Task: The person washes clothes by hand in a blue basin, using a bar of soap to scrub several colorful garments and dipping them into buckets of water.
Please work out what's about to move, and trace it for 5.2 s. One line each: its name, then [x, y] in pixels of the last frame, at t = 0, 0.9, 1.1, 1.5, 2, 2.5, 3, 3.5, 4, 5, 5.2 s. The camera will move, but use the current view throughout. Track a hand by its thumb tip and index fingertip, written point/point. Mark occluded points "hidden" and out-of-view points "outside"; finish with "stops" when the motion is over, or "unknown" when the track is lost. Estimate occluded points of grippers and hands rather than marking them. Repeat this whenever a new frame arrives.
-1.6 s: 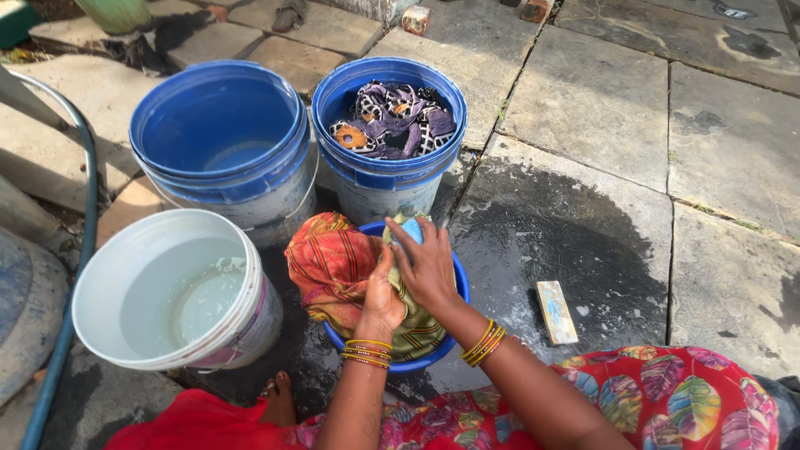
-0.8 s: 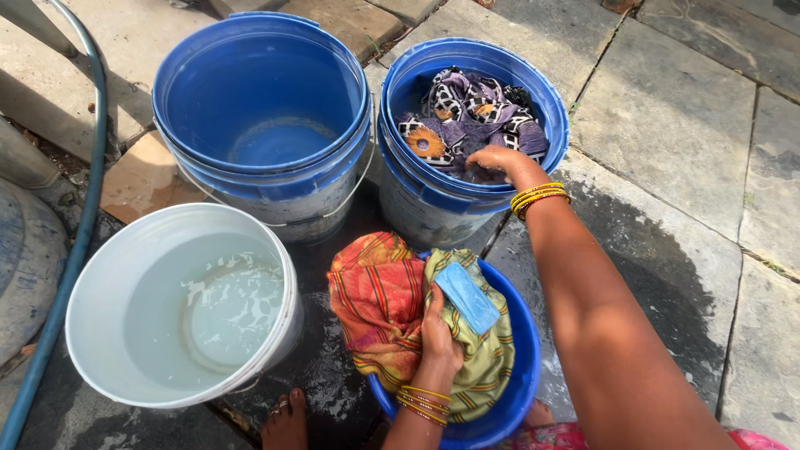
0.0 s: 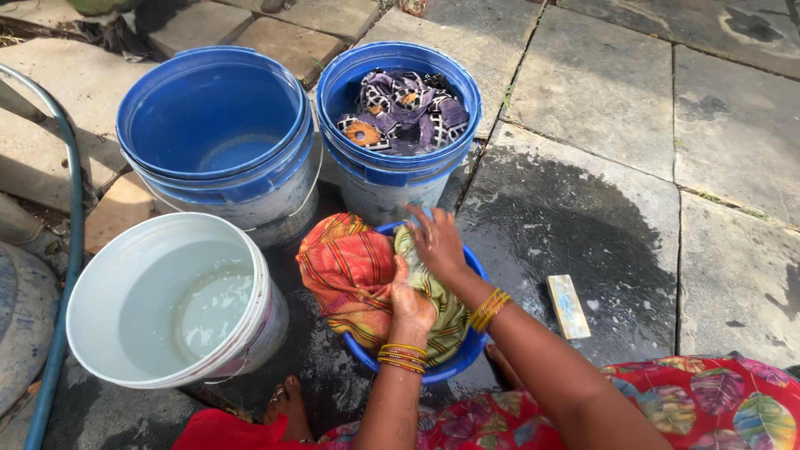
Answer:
blue soap bar: [422, 233] [557, 300] [560, 303] [581, 319] [587, 326] stops
red and green striped cloth: [379, 288] [365, 296] [365, 294] [369, 294] [377, 288] [368, 288] [374, 294] [372, 286] [369, 288] [404, 287] [402, 288]
left hand: [397, 258]/[414, 242] [384, 263]/[397, 255] [386, 263]/[400, 256] [391, 261]/[402, 254] [389, 245]/[368, 234] [403, 277]/[415, 273] [411, 282]/[420, 283] [386, 279]/[395, 279] [391, 280]/[404, 282] [369, 256]/[355, 238] [377, 258]/[362, 241]
right hand: [411, 226]/[408, 206] [531, 310]/[554, 293] [538, 324]/[561, 301] [545, 294]/[563, 277] [418, 250]/[410, 238] [405, 281]/[396, 271] [418, 252]/[422, 263] [391, 289]/[401, 296] [396, 290]/[400, 279] [463, 229]/[450, 207] [467, 220]/[456, 200]

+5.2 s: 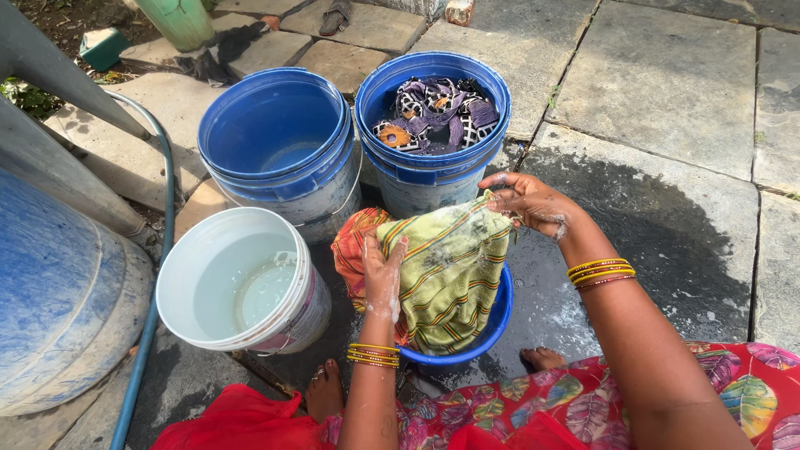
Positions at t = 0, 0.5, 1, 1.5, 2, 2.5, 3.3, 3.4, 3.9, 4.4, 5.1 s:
red and green striped cloth: [428, 269] [414, 278] [420, 275] [407, 275] [392, 276] [403, 276] [401, 274] [403, 277] [394, 269] [410, 282] [427, 262]
left hand: [404, 240]/[392, 225] [471, 264]/[441, 231] [433, 241]/[438, 229] [410, 273]/[427, 269] [413, 273]/[436, 267] [445, 253]/[459, 256] [413, 274]/[431, 267] [424, 272]/[437, 267] [388, 274]/[412, 275] [346, 236]/[387, 223] [442, 268]/[423, 221]
right hand: [490, 205]/[480, 188] [431, 224]/[425, 217] [455, 248]/[435, 238] [389, 312]/[398, 301] [411, 273]/[419, 253] [433, 227]/[442, 224] [396, 282]/[399, 268] [417, 233]/[425, 249] [404, 281]/[403, 284] [427, 225]/[431, 213] [467, 182]/[457, 179]

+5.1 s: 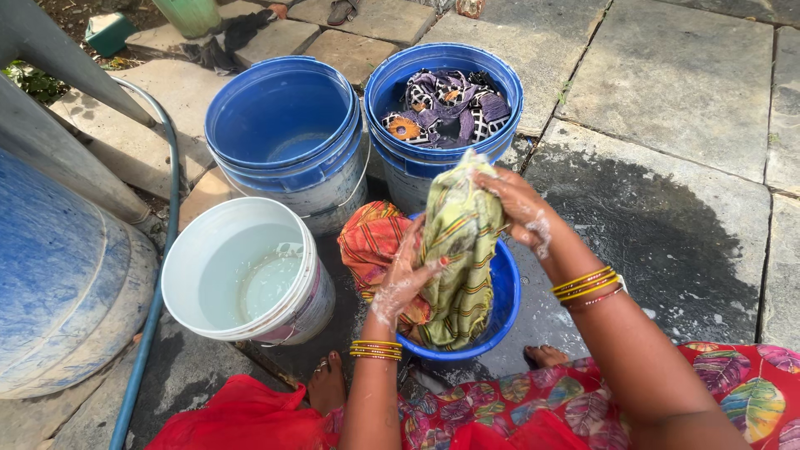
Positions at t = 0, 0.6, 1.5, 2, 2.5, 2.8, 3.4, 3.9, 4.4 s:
red and green striped cloth: [431, 256] [402, 277] [408, 270] [397, 262] [428, 266] [431, 262] [419, 268] [425, 263] [399, 275]
left hand: [446, 262]/[428, 214] [434, 255]/[442, 259] [446, 256]/[449, 254] [417, 254]/[435, 259] [412, 235]/[412, 232] [421, 242]/[406, 229] [417, 231]/[415, 212] [411, 234]/[403, 213] [424, 267]/[442, 260]
right hand: [473, 175]/[463, 172] [434, 228]/[442, 228] [442, 221]/[452, 226] [423, 266]/[414, 249] [478, 184]/[488, 187] [492, 180]/[500, 164] [443, 203]/[443, 186] [456, 220]/[448, 219] [436, 232]/[441, 243]

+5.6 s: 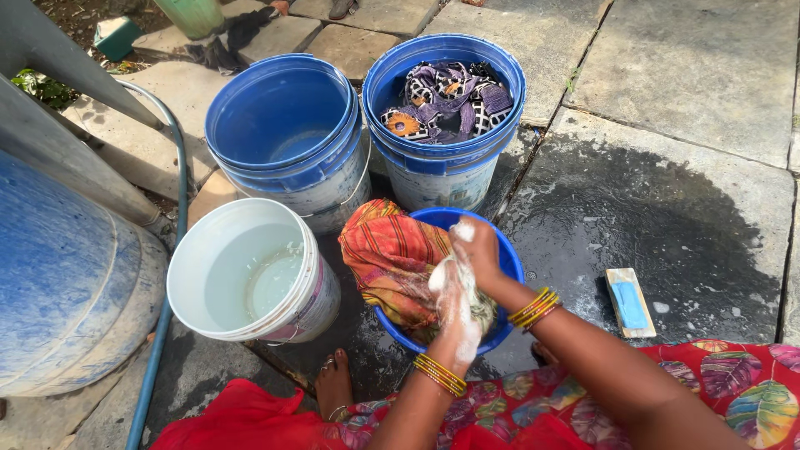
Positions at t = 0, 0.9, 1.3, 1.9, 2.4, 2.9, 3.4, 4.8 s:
red and green striped cloth: [406, 269] [432, 268] [436, 255] [410, 272] [411, 276] [429, 277] [417, 272] [412, 272]
left hand: [445, 262]/[455, 260] [399, 240]/[410, 227] [456, 260]/[446, 238] [414, 260]/[423, 248] [439, 264]/[449, 258] [426, 242]/[444, 236] [374, 232]/[385, 222] [437, 249]/[454, 241]
right hand: [447, 230]/[456, 240] [453, 221]/[442, 191] [460, 197]/[446, 193] [413, 274]/[423, 256] [441, 232]/[453, 219] [464, 209]/[476, 212] [446, 264]/[437, 254] [435, 240]/[440, 235]

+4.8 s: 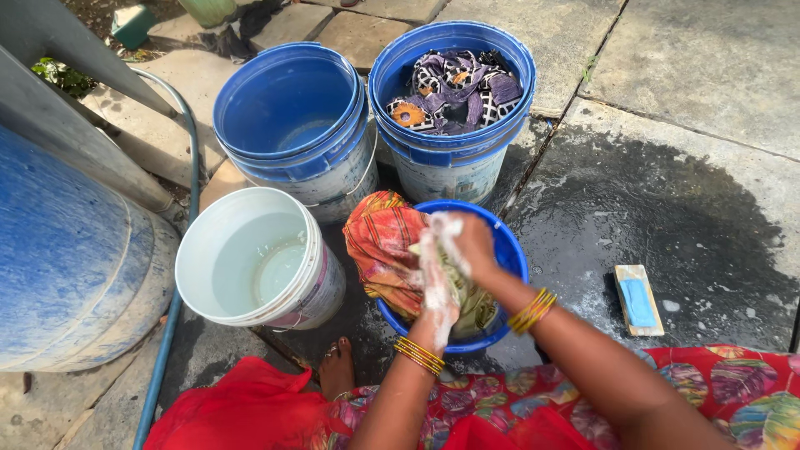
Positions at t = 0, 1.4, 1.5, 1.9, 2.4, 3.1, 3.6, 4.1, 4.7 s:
red and green striped cloth: [412, 262] [429, 256] [426, 258] [421, 264] [407, 255] [417, 259] [411, 242] [426, 270] [421, 251]
left hand: [437, 240]/[455, 232] [411, 249]/[427, 232] [410, 246]/[427, 231] [341, 227]/[361, 205] [318, 226]/[333, 207] [431, 240]/[434, 229] [432, 236]/[423, 238] [429, 276]/[419, 277] [427, 274]/[416, 273]
right hand: [436, 230]/[442, 225] [389, 290]/[397, 277] [393, 290]/[399, 280] [441, 214]/[463, 217] [471, 237]/[460, 230] [458, 188]/[456, 195] [452, 283]/[441, 258] [427, 278]/[418, 252] [443, 296]/[433, 262]

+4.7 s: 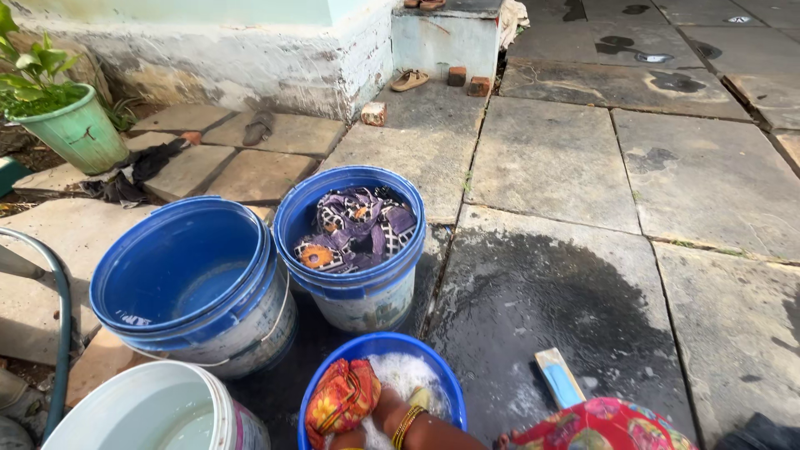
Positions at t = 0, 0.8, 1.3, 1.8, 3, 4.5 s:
red and green striped cloth: [350, 397] [353, 411] [346, 416] [362, 398] [381, 426] outside
left hand: [360, 426]/[348, 426] [365, 437]/[355, 435] [360, 420]/[349, 418] [311, 335]/[317, 330] [366, 399]/[357, 366] [364, 420]/[347, 362]
right hand: [382, 447]/[365, 405] outside/[388, 407] outside/[379, 408] [360, 408]/[344, 362] [349, 399]/[341, 358] [360, 371]/[365, 352]

